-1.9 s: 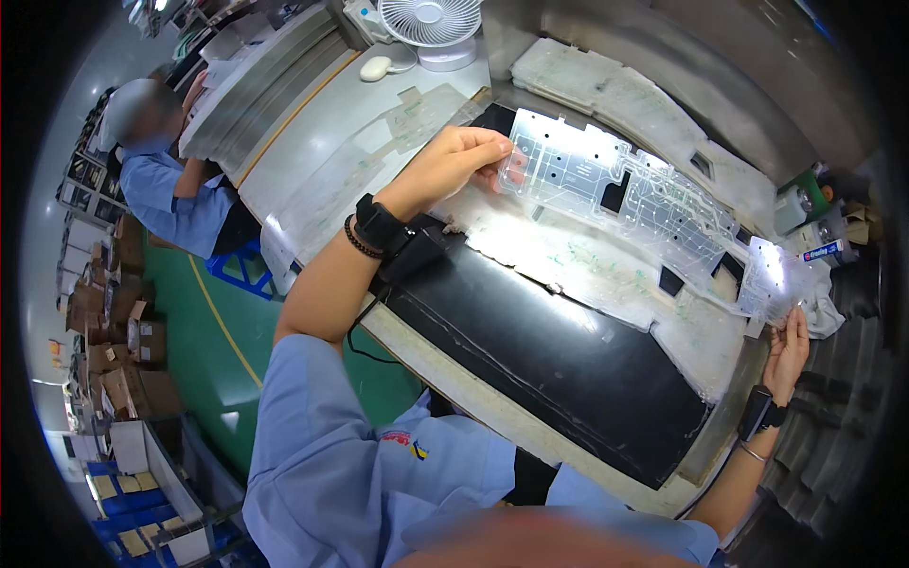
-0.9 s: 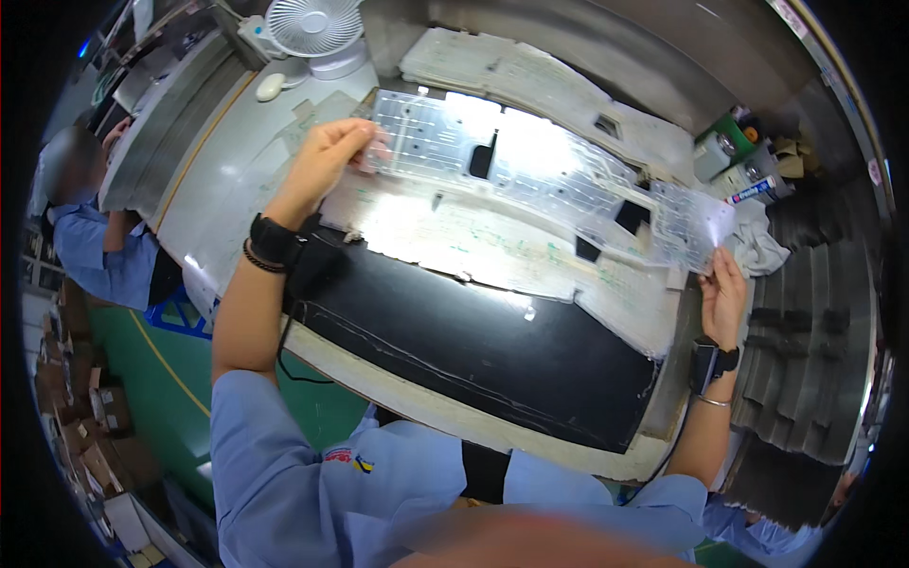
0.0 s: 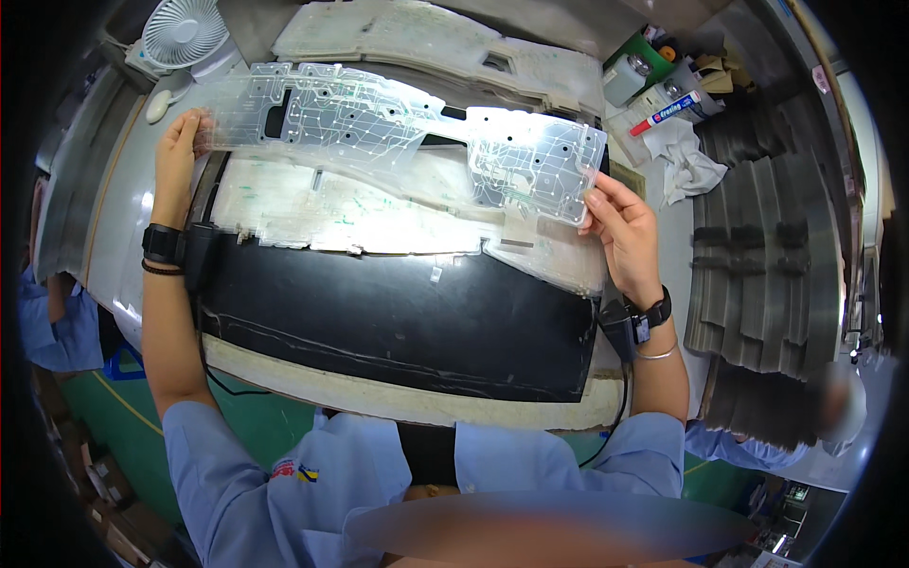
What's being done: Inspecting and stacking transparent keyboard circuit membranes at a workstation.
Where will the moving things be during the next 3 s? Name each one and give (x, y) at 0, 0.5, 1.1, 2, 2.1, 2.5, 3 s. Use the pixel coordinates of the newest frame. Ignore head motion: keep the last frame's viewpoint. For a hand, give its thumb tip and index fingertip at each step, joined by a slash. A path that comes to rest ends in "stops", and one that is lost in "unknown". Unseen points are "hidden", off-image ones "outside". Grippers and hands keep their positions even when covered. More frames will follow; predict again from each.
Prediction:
transparent keyboard circuit membrane: (391, 124) (389, 128) (407, 115) (443, 40) stops
transparent keyboard circuit membrane: hidden hidden hidden (419, 196) (421, 185) (414, 150) (440, 151)
left hand: (194, 115)/(209, 113) (190, 115)/(205, 111) (213, 118)/(219, 106) (267, 180)/(264, 140) (258, 155)/(255, 138) (233, 120)/(235, 107) (251, 124)/(254, 90)
right hand: (594, 197)/(584, 174) (599, 196)/(588, 176) (601, 183)/(595, 175) (583, 224)/(592, 182) (592, 205)/(597, 184) (619, 176)/(615, 166) (641, 176)/(639, 164)

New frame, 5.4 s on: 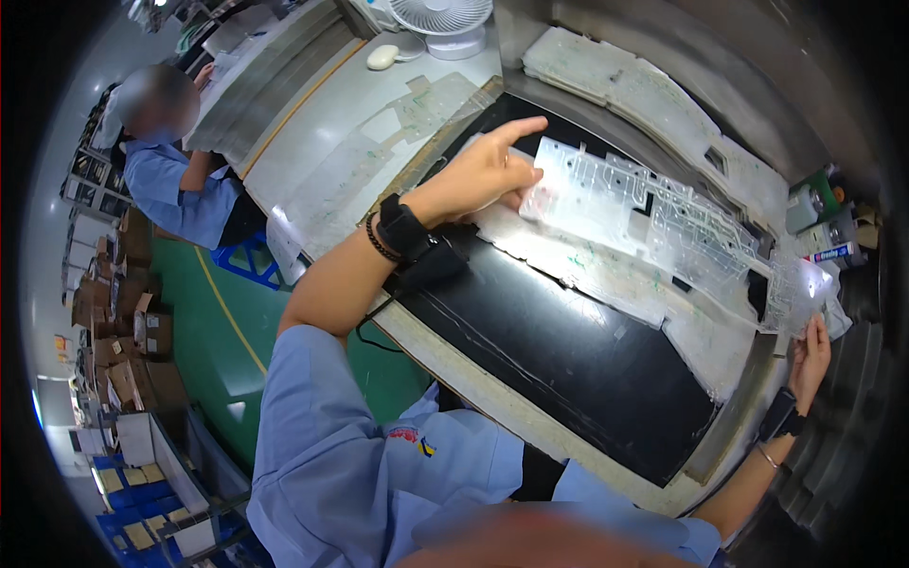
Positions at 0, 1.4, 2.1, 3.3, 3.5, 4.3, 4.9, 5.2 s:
transparent keyboard circuit membrane: (689, 234) (693, 268) (689, 261) (689, 281) (688, 284) (688, 277) (683, 275) (689, 280)
left hand: (540, 172)/(541, 123) (552, 238)/(578, 194) (568, 228)/(584, 164) (573, 235)/(579, 146) (571, 236)/(579, 146) (569, 242)/(574, 143) (570, 236)/(568, 141) (569, 235)/(567, 142)
right hand: (812, 323)/(810, 313) (607, 269)/(627, 262) (566, 296)/(546, 273) (615, 275)/(615, 236) (615, 272)/(617, 233) (590, 289)/(581, 240) (622, 267)/(620, 233) (632, 260)/(632, 221)

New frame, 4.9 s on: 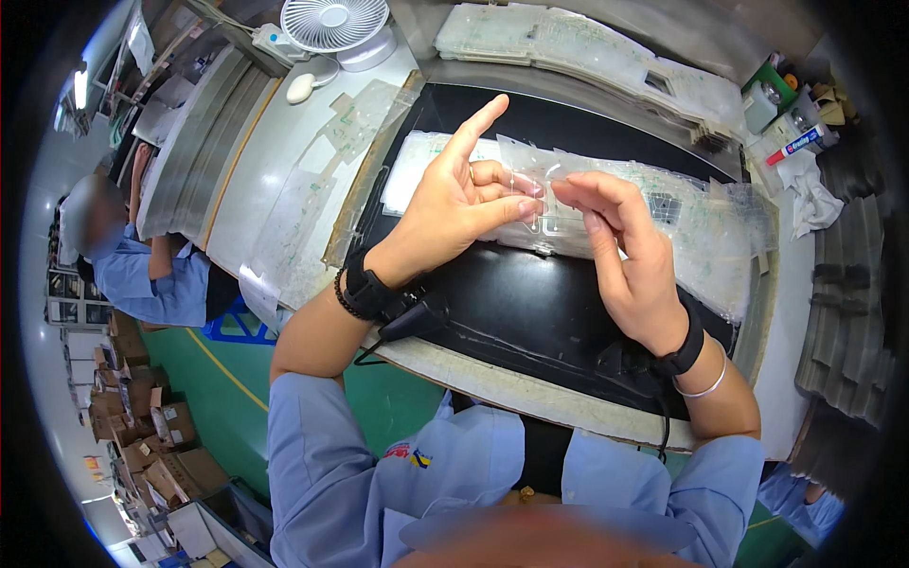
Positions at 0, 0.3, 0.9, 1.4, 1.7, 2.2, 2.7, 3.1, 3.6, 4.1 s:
transparent keyboard circuit membrane: (660, 209) (668, 211) (640, 199) (633, 193) (625, 187) (618, 190) (631, 159) (639, 163) (635, 155) (632, 153)
left hand: (531, 204)/(501, 109) (529, 203)/(500, 110) (478, 195)/(480, 112) (495, 170)/(481, 110) (488, 157)/(471, 104) (468, 156)/(458, 109) (458, 134)/(445, 86) unknown
right hand: (594, 220)/(580, 184) (602, 209)/(589, 169) (554, 350)/(540, 336) (740, 207)/(740, 158) (754, 232)/(752, 194) (769, 258)/(765, 243) (800, 242)/(795, 231) stops

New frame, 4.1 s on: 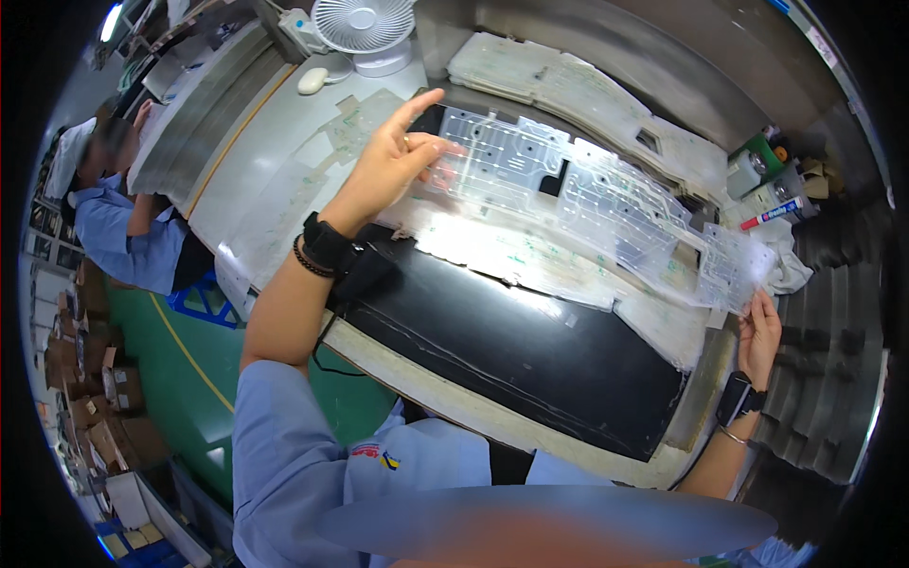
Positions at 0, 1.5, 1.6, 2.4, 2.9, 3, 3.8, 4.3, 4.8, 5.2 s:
transparent keyboard circuit membrane: (608, 199) (554, 193) (558, 195) (606, 128) (594, 105) stops
transparent keyboard circuit membrane: hidden hidden hidden (563, 243) (563, 243) (563, 243) (563, 243) (575, 217) (573, 209) (587, 212)
left hand: (442, 147)/(440, 98) (381, 109)/(378, 84) (381, 109)/(378, 83) (387, 94)/(367, 64) (459, 125)/(468, 102) (497, 124)/(513, 98) (439, 217)/(465, 150) (416, 143)/(417, 137) (406, 122)/(409, 103) (429, 136)/(434, 100)
right hand: (756, 301)/(753, 286) (715, 306)/(713, 279) (714, 303)/(710, 278) (734, 221)/(734, 210) (720, 169)/(719, 160) (718, 173)/(717, 164) (677, 298)/(700, 246) (707, 271)/(705, 262) (729, 263)/(728, 243) (746, 265)/(745, 249)

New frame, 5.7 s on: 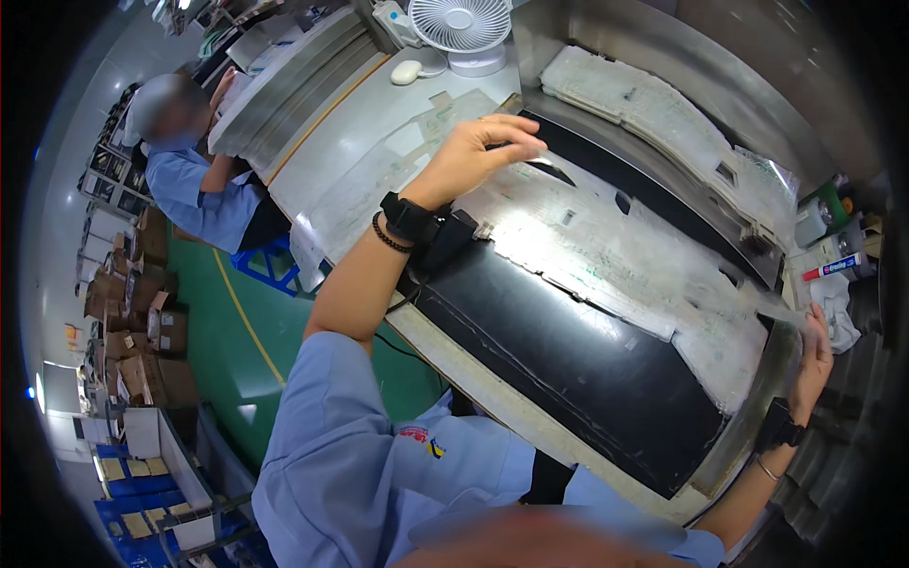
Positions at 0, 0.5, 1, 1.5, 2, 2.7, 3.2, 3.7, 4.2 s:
transparent keyboard circuit membrane: (670, 239) (683, 219) (684, 223) (686, 228) (660, 239) (649, 239) stops
left hand: (526, 155)/(541, 150) (536, 151)/(551, 161) (538, 156)/(550, 167) (539, 157)/(551, 169) (542, 181)/(542, 192) stops
right hand: (809, 331)/(810, 314) (814, 328)/(811, 314) (813, 328)/(811, 314) (811, 330)/(810, 316) (793, 308)/(807, 282) (611, 173)/(602, 169) (629, 185)/(625, 173) (635, 182)/(632, 176) (615, 193)/(605, 151)

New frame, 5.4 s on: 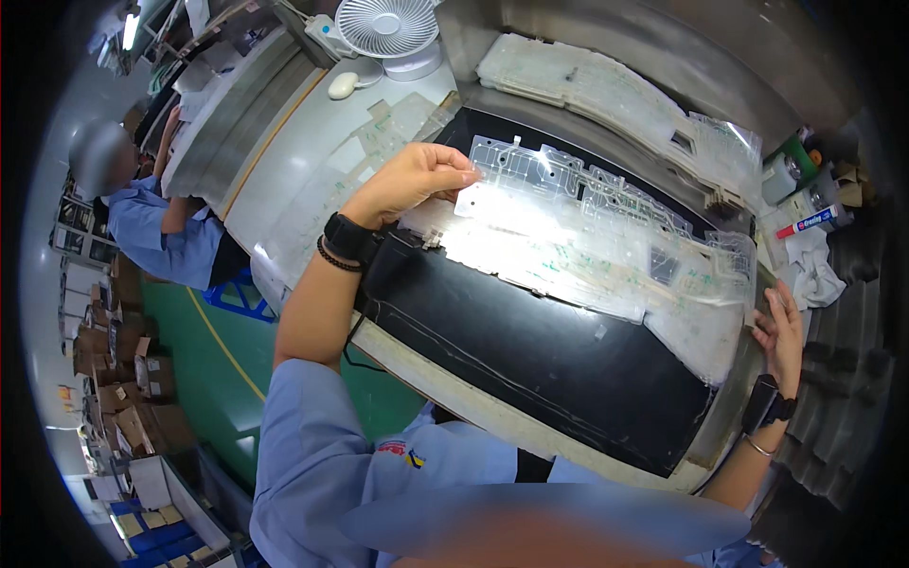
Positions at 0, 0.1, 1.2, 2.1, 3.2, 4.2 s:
transparent keyboard circuit membrane: (618, 217) (619, 216) (625, 204) (598, 200) (596, 212) (589, 215)
left hand: (472, 178)/(475, 180) (471, 176)/(475, 179) (454, 145)/(461, 150) (405, 117)/(413, 117) (398, 114)/(404, 112) (396, 115)/(403, 114)
right hand: (776, 298)/(777, 283) (772, 298)/(773, 285) (777, 305)/(775, 296) (738, 321)/(744, 289) (735, 326)/(738, 293) (728, 324)/(740, 295)

